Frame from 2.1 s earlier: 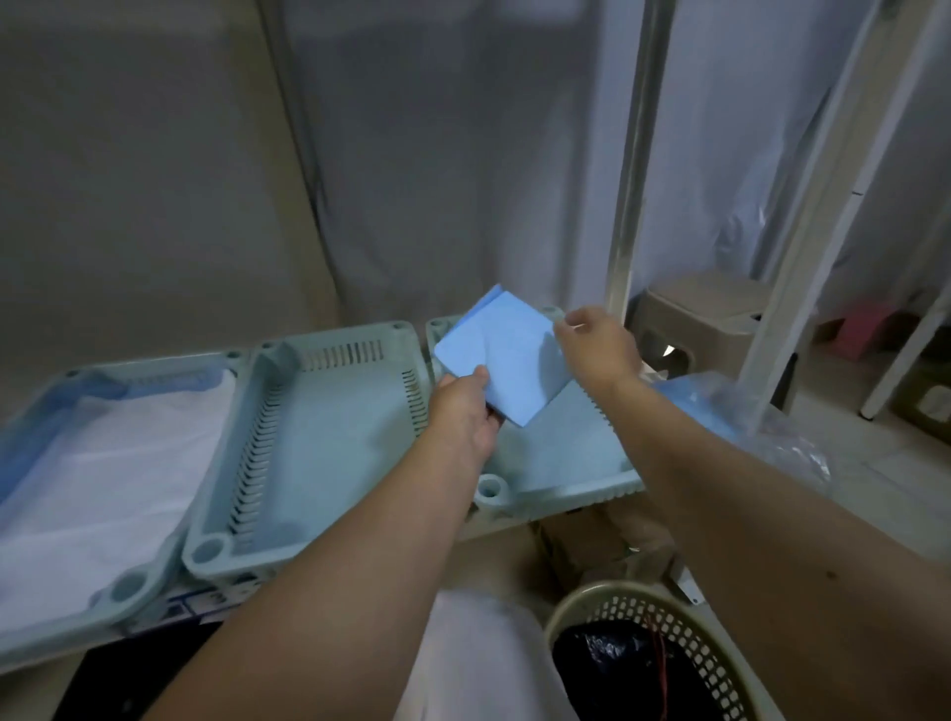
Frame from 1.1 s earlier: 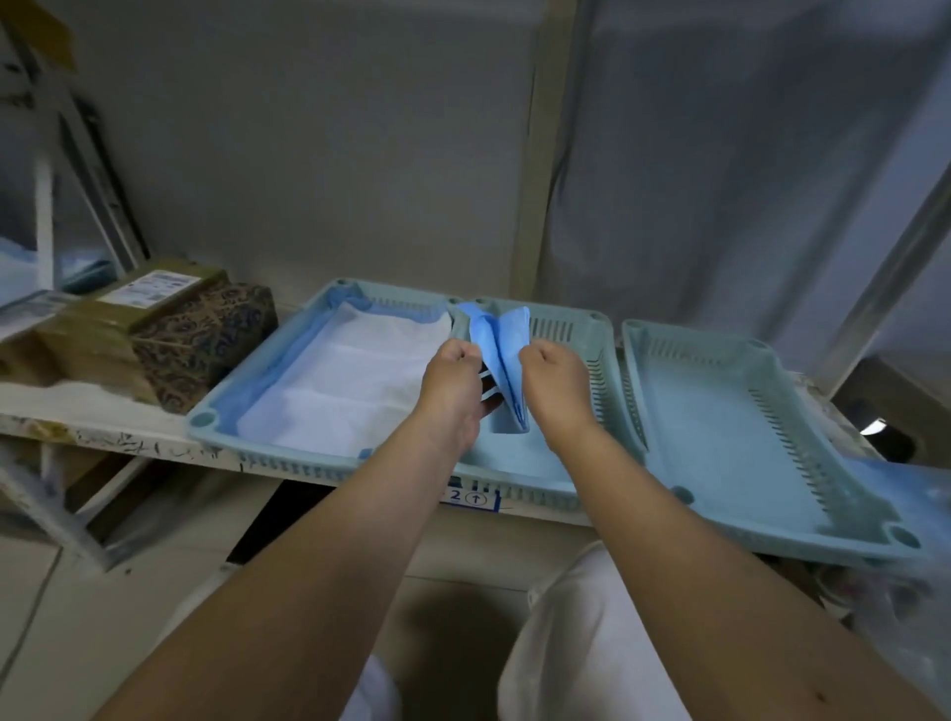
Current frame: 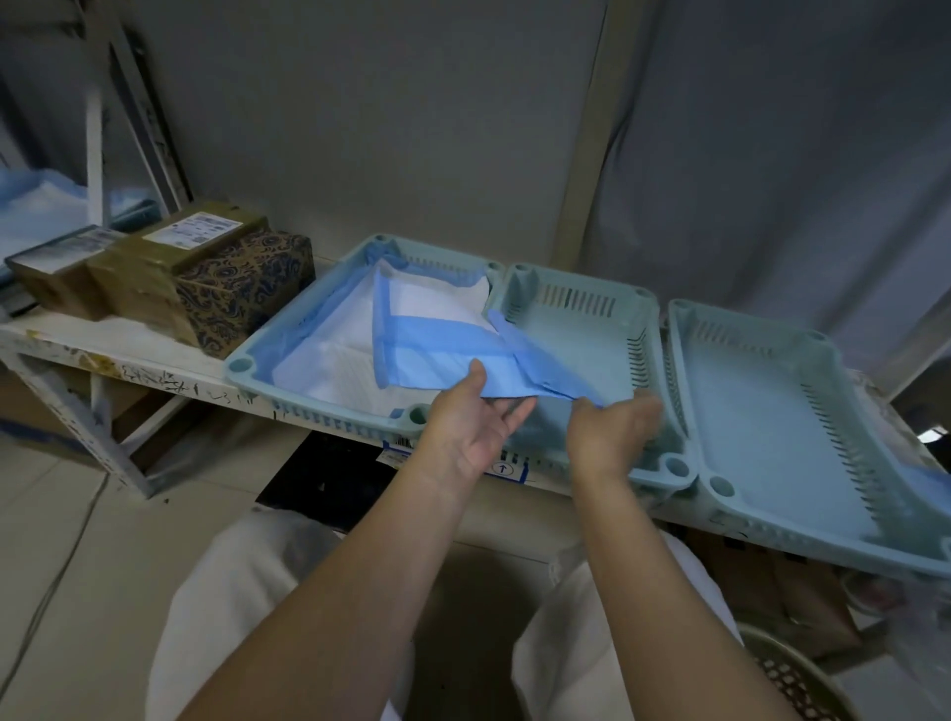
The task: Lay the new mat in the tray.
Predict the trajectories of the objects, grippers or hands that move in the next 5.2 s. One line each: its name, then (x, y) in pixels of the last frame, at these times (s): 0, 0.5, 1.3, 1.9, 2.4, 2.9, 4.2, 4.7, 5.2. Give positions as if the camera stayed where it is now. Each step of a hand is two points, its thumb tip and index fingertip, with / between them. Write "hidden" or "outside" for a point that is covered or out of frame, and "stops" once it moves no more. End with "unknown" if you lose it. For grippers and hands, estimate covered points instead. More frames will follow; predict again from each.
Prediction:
blue and white absorbent mat: (461, 345) (470, 334) (429, 266) (489, 291) (444, 307) (457, 283) (509, 330) (479, 346) (478, 371)
left hand: (482, 360)/(502, 354) (447, 355)/(462, 347) (467, 307)/(474, 311) (427, 288)/(417, 301) (501, 292)/(501, 320) (415, 316)/(455, 323) (483, 335)/(482, 389) (475, 391)/(485, 365) (343, 368)/(295, 347)
right hand: (585, 400)/(623, 390) (585, 367)/(566, 364) (468, 350)/(495, 282) (570, 247)/(560, 255) (467, 317)/(469, 333) (460, 343)/(478, 339) (571, 349)/(562, 341) (536, 381)/(535, 376) (641, 380)/(652, 381)

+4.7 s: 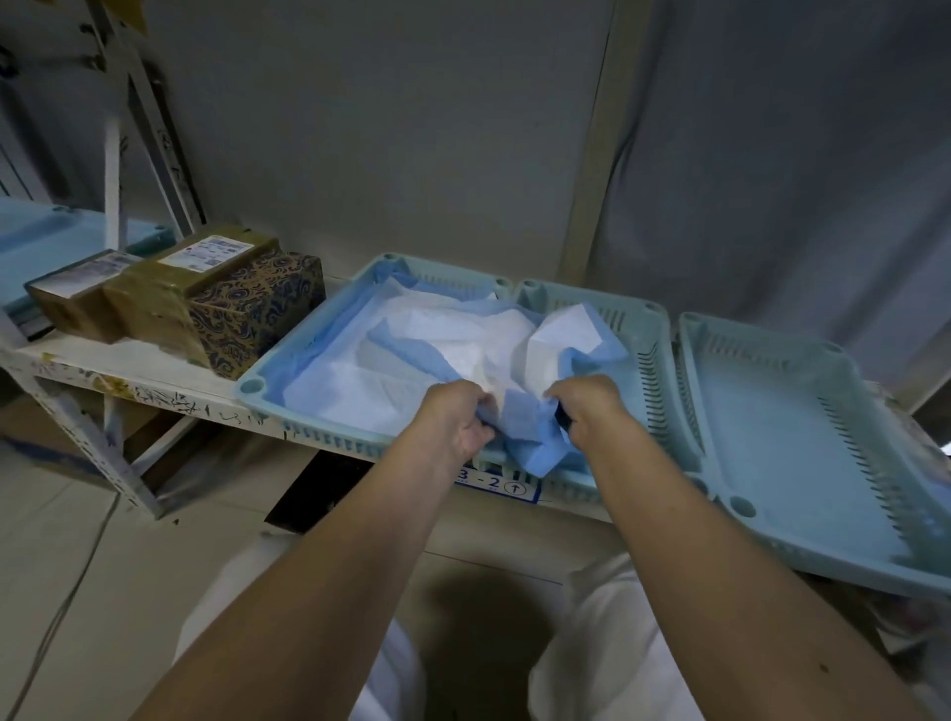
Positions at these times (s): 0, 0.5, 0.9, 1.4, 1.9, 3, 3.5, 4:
blue and white absorbent mat: (490, 364) (490, 389) (482, 390) (488, 393) (478, 389) (468, 390) (484, 391) (452, 423)
left hand: (487, 410)/(497, 384) (354, 388)/(307, 367) (352, 402)/(365, 380) (331, 400)/(315, 377) (356, 376)/(335, 334) (490, 447)/(486, 464) (364, 405)/(366, 413) (311, 351)/(318, 359)
right hand: (549, 399)/(548, 393) (657, 397)/(667, 398) (519, 377)/(522, 389) (619, 466)/(618, 467) (553, 443)/(562, 441) (522, 447)/(502, 432) (481, 435)/(467, 443) (529, 341)/(530, 347)

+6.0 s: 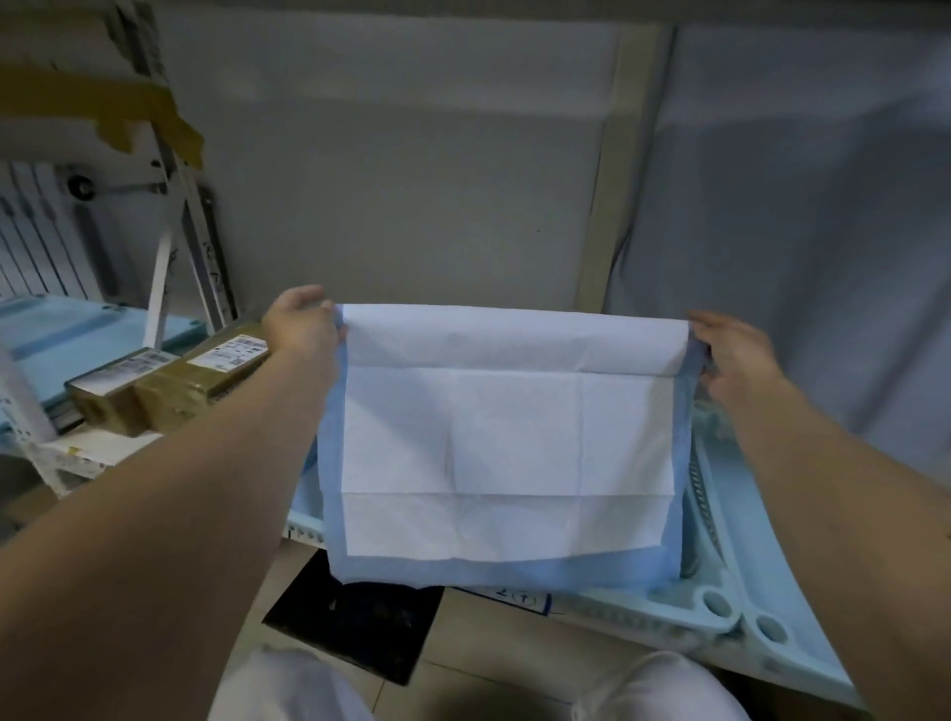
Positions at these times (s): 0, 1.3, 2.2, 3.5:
blue and white absorbent mat: (508, 439) (511, 411) (502, 478) (500, 500)
left hand: (329, 311)/(320, 288) (346, 387)/(345, 394) (356, 458)/(358, 469) (415, 419)/(395, 416)
right hand: (691, 326)/(687, 313) (693, 430)/(684, 444) (656, 487)/(659, 489) (598, 423)/(601, 434)

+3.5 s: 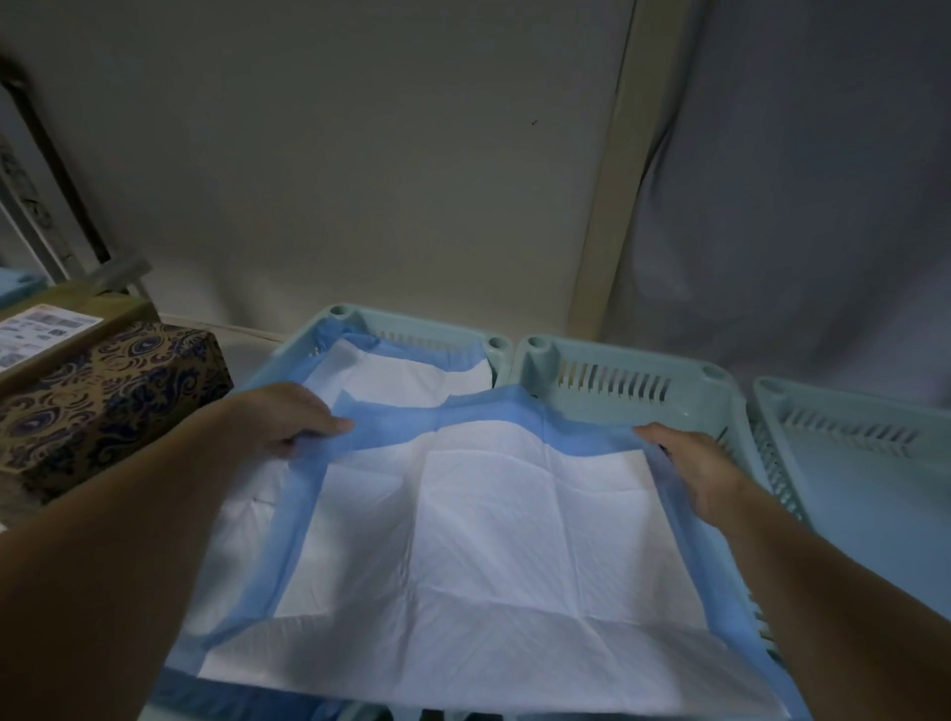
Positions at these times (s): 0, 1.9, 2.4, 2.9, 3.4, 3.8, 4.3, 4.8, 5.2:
blue and white absorbent mat: (490, 550) (502, 536) (502, 536) (503, 534) (501, 530) (499, 534) (501, 550) (494, 557) (496, 556)
left hand: (355, 430)/(320, 430) (332, 425)/(317, 434) (323, 423)/(323, 404) (339, 415)/(280, 402) (329, 440)/(273, 447) (305, 534)/(247, 562) (268, 569)/(226, 575) (236, 570)/(218, 568) (221, 561)/(198, 564)
right hand: (632, 420)/(631, 431) (673, 454)/(681, 458) (675, 460)/(691, 464) (668, 456)/(690, 465) (670, 449)/(685, 482) (700, 559)/(724, 576) (748, 663)/(755, 645) (791, 720)/(782, 701) (779, 702)/(766, 682)

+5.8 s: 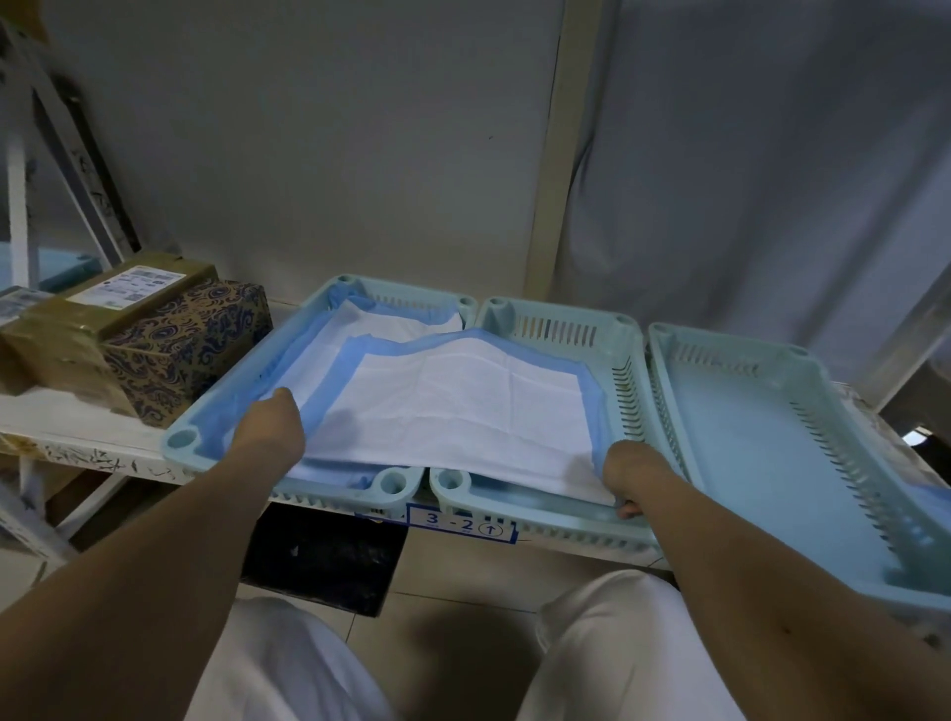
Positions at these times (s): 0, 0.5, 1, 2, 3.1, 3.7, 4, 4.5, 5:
blue and white absorbent mat: (458, 413) (460, 412) (458, 399) (470, 402) (465, 401) (467, 403) (474, 398) (472, 401) (462, 400)
left hand: (288, 433)/(272, 400) (307, 425)/(306, 416) (459, 448)/(466, 415) (442, 461)/(456, 404) (444, 455)/(455, 407) (444, 459)/(458, 405) (459, 445)/(466, 394) (403, 434)/(405, 384) (350, 448)/(354, 403)
right hand: (622, 477)/(611, 481) (614, 470)/(623, 459) (480, 486)/(476, 439) (515, 449)/(510, 435) (632, 459)/(624, 431) (580, 488)/(582, 413) (499, 443)/(491, 432) (522, 450)/(505, 446) (520, 450)/(506, 446)

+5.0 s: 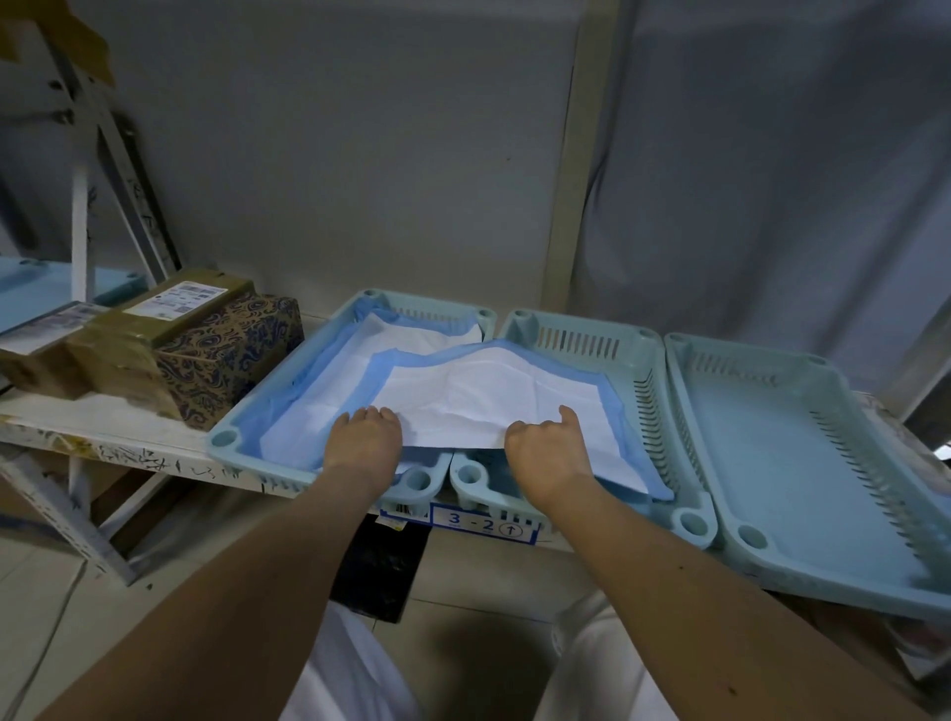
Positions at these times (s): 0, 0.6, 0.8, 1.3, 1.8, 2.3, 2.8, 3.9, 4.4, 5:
blue and white absorbent mat: (483, 404) (477, 404) (475, 403) (478, 405) (480, 383) (478, 380) (484, 386) (463, 396) (499, 401) (533, 404)
left hand: (377, 450)/(381, 407) (327, 443)/(337, 421) (319, 436)/(330, 418) (383, 448)/(378, 383) (431, 413)/(444, 389) (397, 397)/(421, 375) (383, 407)/(408, 376) (372, 442)/(372, 430) (496, 469)/(521, 421) (625, 482)/(601, 424)
right hand: (539, 451)/(525, 448) (539, 452)/(524, 446) (538, 453)/(522, 442) (531, 448)/(518, 431) (489, 451)/(486, 425) (559, 481)/(538, 452) (591, 435)/(572, 418) (628, 381)/(614, 375) (626, 346)/(613, 346) (644, 316)/(621, 290)

